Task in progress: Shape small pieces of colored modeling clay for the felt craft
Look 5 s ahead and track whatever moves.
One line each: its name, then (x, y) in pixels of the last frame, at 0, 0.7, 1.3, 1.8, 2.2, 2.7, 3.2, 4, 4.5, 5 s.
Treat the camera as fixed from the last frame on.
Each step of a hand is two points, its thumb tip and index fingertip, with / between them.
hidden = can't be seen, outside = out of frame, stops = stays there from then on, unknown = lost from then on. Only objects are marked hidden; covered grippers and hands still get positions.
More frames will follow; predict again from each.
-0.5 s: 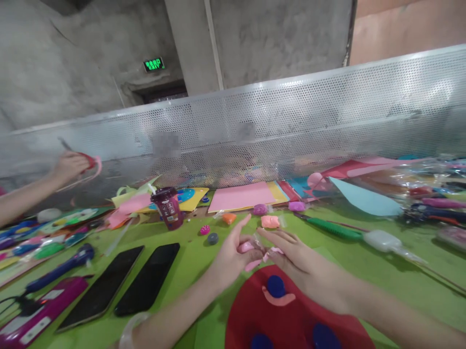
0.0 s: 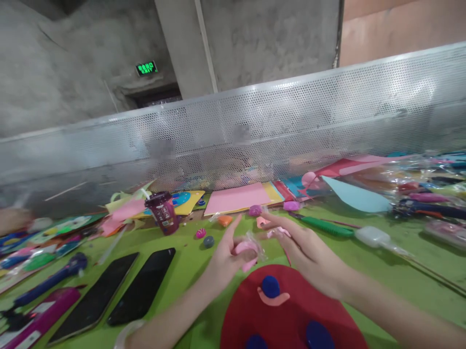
pink clay in clear plastic wrapper: (248, 254) (246, 251) (254, 252) (252, 270) (255, 276) (251, 256) (241, 234) (235, 231) stops
small piece of pink clay: (277, 232) (282, 239) (286, 244) (286, 245) (286, 245) (286, 245) (270, 237) hidden hidden hidden
left hand: (257, 245)/(237, 215) (246, 233)/(228, 209) (249, 235)/(229, 210) (250, 239)/(223, 206) (253, 242)/(226, 206) (249, 233)/(225, 203) (239, 223)/(233, 208) (263, 248)/(264, 224) (262, 244)/(257, 220) (260, 245)/(257, 225)
right hand: (278, 227)/(262, 210) (280, 242)/(267, 243) (265, 244)/(272, 254) (265, 248)/(272, 259) (262, 248)/(268, 260) (263, 244)/(269, 256) (269, 239)/(255, 224) (262, 246)/(254, 253) (269, 244)/(260, 251) (266, 248)/(253, 245)

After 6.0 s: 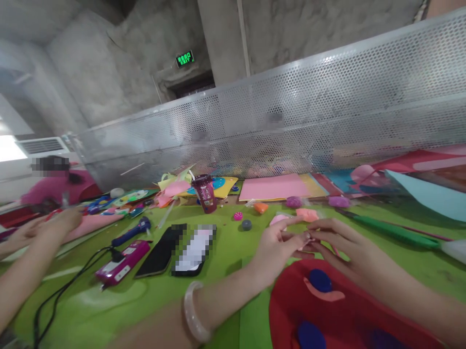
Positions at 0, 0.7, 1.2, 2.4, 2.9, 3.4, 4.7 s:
small piece of pink clay: (307, 240) (303, 247) (311, 240) hidden hidden (297, 233) (317, 251)
left hand: (313, 235)/(306, 217) (311, 241)/(306, 217) (311, 238)/(304, 218) (294, 228)/(291, 214) (294, 230)/(294, 213) (305, 235)/(295, 213) (294, 230)/(293, 221)
right hand: (319, 243)/(305, 240) (319, 242)/(315, 243) (326, 234)/(314, 233) (325, 253)/(304, 236) (325, 246)/(307, 241) unknown

